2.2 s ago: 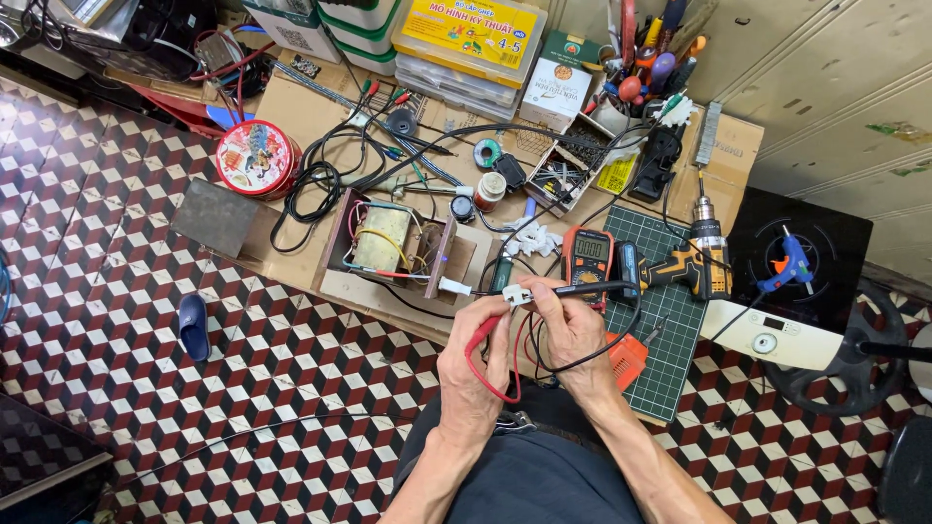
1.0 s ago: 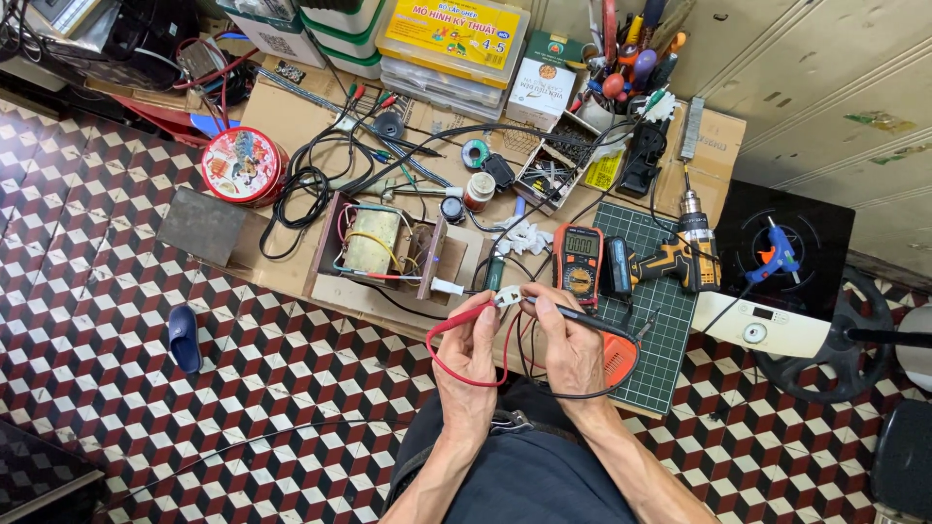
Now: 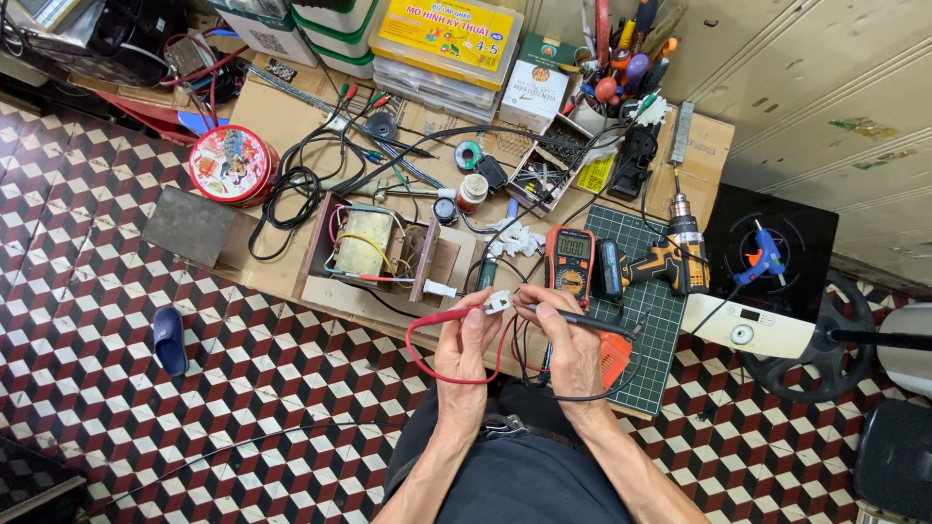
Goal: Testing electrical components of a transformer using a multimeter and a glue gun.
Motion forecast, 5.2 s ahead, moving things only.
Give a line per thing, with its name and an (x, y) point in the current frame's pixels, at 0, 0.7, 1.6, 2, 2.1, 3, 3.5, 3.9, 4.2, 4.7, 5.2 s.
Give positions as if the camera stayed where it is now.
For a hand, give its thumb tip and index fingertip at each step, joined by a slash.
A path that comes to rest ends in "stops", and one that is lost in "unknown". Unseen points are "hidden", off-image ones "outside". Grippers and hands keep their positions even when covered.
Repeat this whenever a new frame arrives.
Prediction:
black multimeter probe: (571, 317) (573, 413) (563, 320) (559, 317) (557, 316) (550, 318) (547, 318) (550, 316) (549, 316) stops
left hand: (472, 314)/(487, 293) (475, 315)/(490, 300) (489, 316)/(498, 298) stops
right hand: (547, 308)/(526, 292) (554, 399)/(557, 378) (534, 317)/(536, 308) (528, 314)/(532, 305) stops

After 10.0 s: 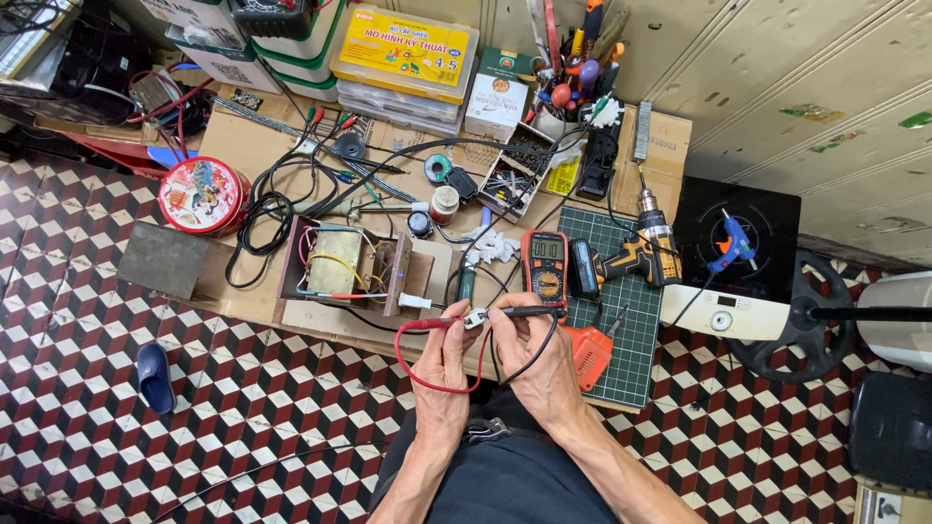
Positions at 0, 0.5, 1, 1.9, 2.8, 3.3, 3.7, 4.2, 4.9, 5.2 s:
red multimeter probe: (430, 323) (427, 323) (429, 325) (433, 329) (427, 342) (428, 337) (429, 338) (438, 331) (430, 323) (437, 327)
black multimeter probe: (526, 310) (538, 306) (549, 309) (540, 307) (497, 340) (494, 349) (500, 347) (507, 342) (518, 338) (540, 333)
left hand: (456, 326)/(463, 302) (453, 325)/(463, 303) (456, 327)/(461, 304) (457, 331)/(460, 305) (452, 339)/(439, 314) (451, 337)/(447, 323) (451, 337)/(455, 315) (460, 331)/(471, 308) (451, 325)/(467, 302) (461, 327)/(473, 307)
right hand: (495, 317)/(496, 312) (509, 306)/(506, 302) (521, 307)/(518, 300) (512, 308)/(508, 297) (471, 336)/(470, 312) (467, 341)/(466, 316) (472, 342)/(471, 316) (476, 338)/(478, 314) (492, 331)/(493, 300) (513, 326)/(508, 302)

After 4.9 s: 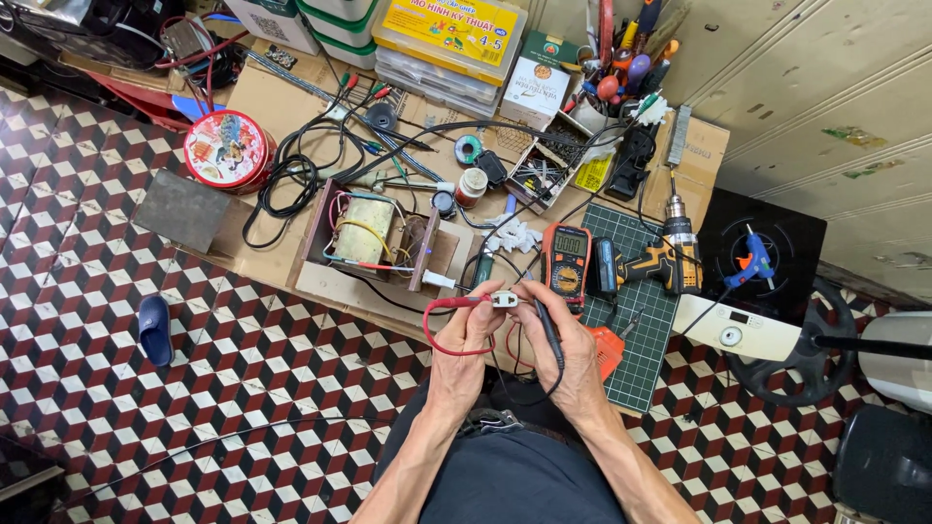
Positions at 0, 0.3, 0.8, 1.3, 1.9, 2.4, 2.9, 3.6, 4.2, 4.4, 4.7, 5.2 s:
small white socket connector: (504, 300) (504, 300) (510, 301) (515, 297) (523, 287) (544, 280) (550, 280) (550, 285) stops
red multimeter probe: (459, 301) (464, 306) (469, 310) (473, 312) stops
black multimeter probe: (548, 326) (573, 323) (580, 324) (572, 319) (568, 318) (556, 325) (565, 324) stops
left hand: (482, 305)/(496, 284) (491, 308)/(501, 290) (494, 310)/(506, 297) stops
right hand: (522, 315)/(526, 285) (547, 313)/(543, 288) (546, 317)/(541, 308) (539, 314)/(542, 308) (536, 311)/(540, 307) (529, 321)/(535, 314) stops

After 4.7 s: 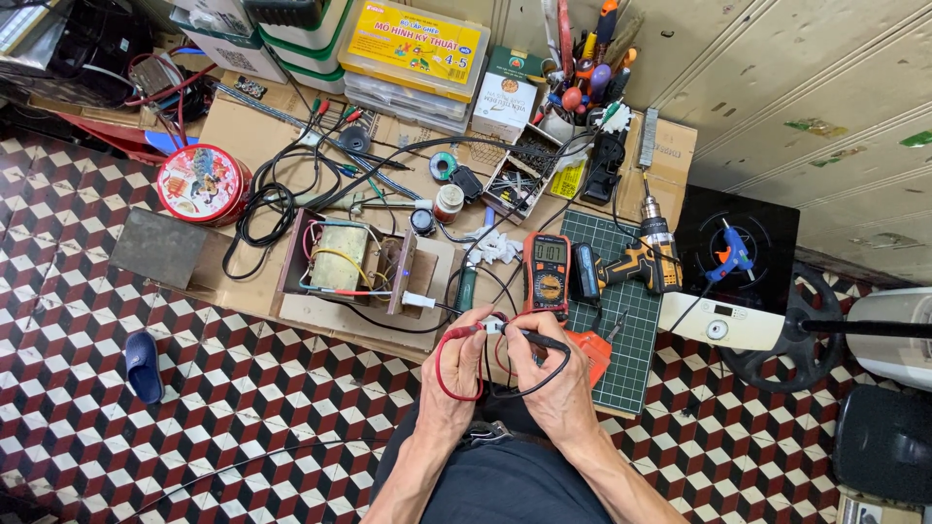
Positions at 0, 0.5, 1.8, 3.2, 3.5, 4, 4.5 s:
small white socket connector: (492, 325) (492, 326) (500, 338) (496, 327) (459, 247) stops
red multimeter probe: (460, 332) (459, 332) (585, 314) (530, 265) stops
black multimeter probe: (542, 339) (540, 339) (589, 292) (550, 269) stops
left hand: (478, 333)/(484, 316) (477, 333)/(483, 315) (501, 357)/(491, 322) (432, 340)/(434, 325) (391, 339)/(390, 329) (383, 320)/(402, 309) (383, 316)/(400, 305)
right hand: (510, 333)/(513, 331) (510, 335)/(513, 330) (552, 326)/(553, 303) (483, 347)/(490, 308) (432, 328)/(437, 289) (406, 310)/(412, 300) (406, 306)/(423, 304)

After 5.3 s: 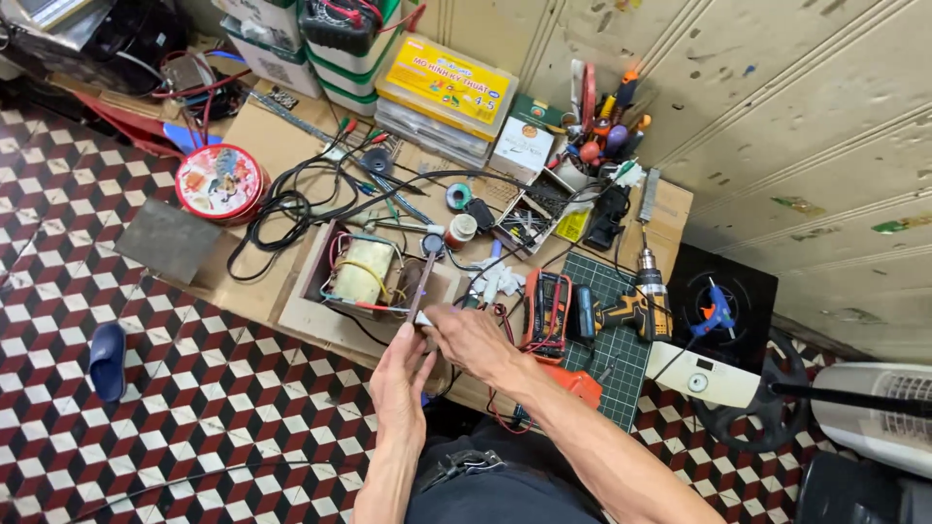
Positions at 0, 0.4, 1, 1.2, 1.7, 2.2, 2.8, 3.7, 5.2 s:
black power plug with cord: (607, 215) (607, 215) (607, 215) (607, 215) (606, 208) (605, 209) (624, 201) (606, 276) (465, 230)
left hand: (402, 334)/(415, 329) (401, 331)/(414, 326) (378, 362)/(394, 362) (466, 420)/(466, 420) (606, 254)/(600, 222) (593, 258)/(595, 227) (593, 264)/(593, 230) (590, 413)/(576, 378) (376, 469)/(377, 447)
right hand: (431, 328)/(435, 323) (430, 324)/(431, 312) (617, 320)/(611, 318) (665, 276)/(664, 272) (621, 214)/(620, 200) (617, 216)/(621, 211) (630, 210)/(629, 205) (608, 272)/(588, 268) (489, 381)/(491, 362)

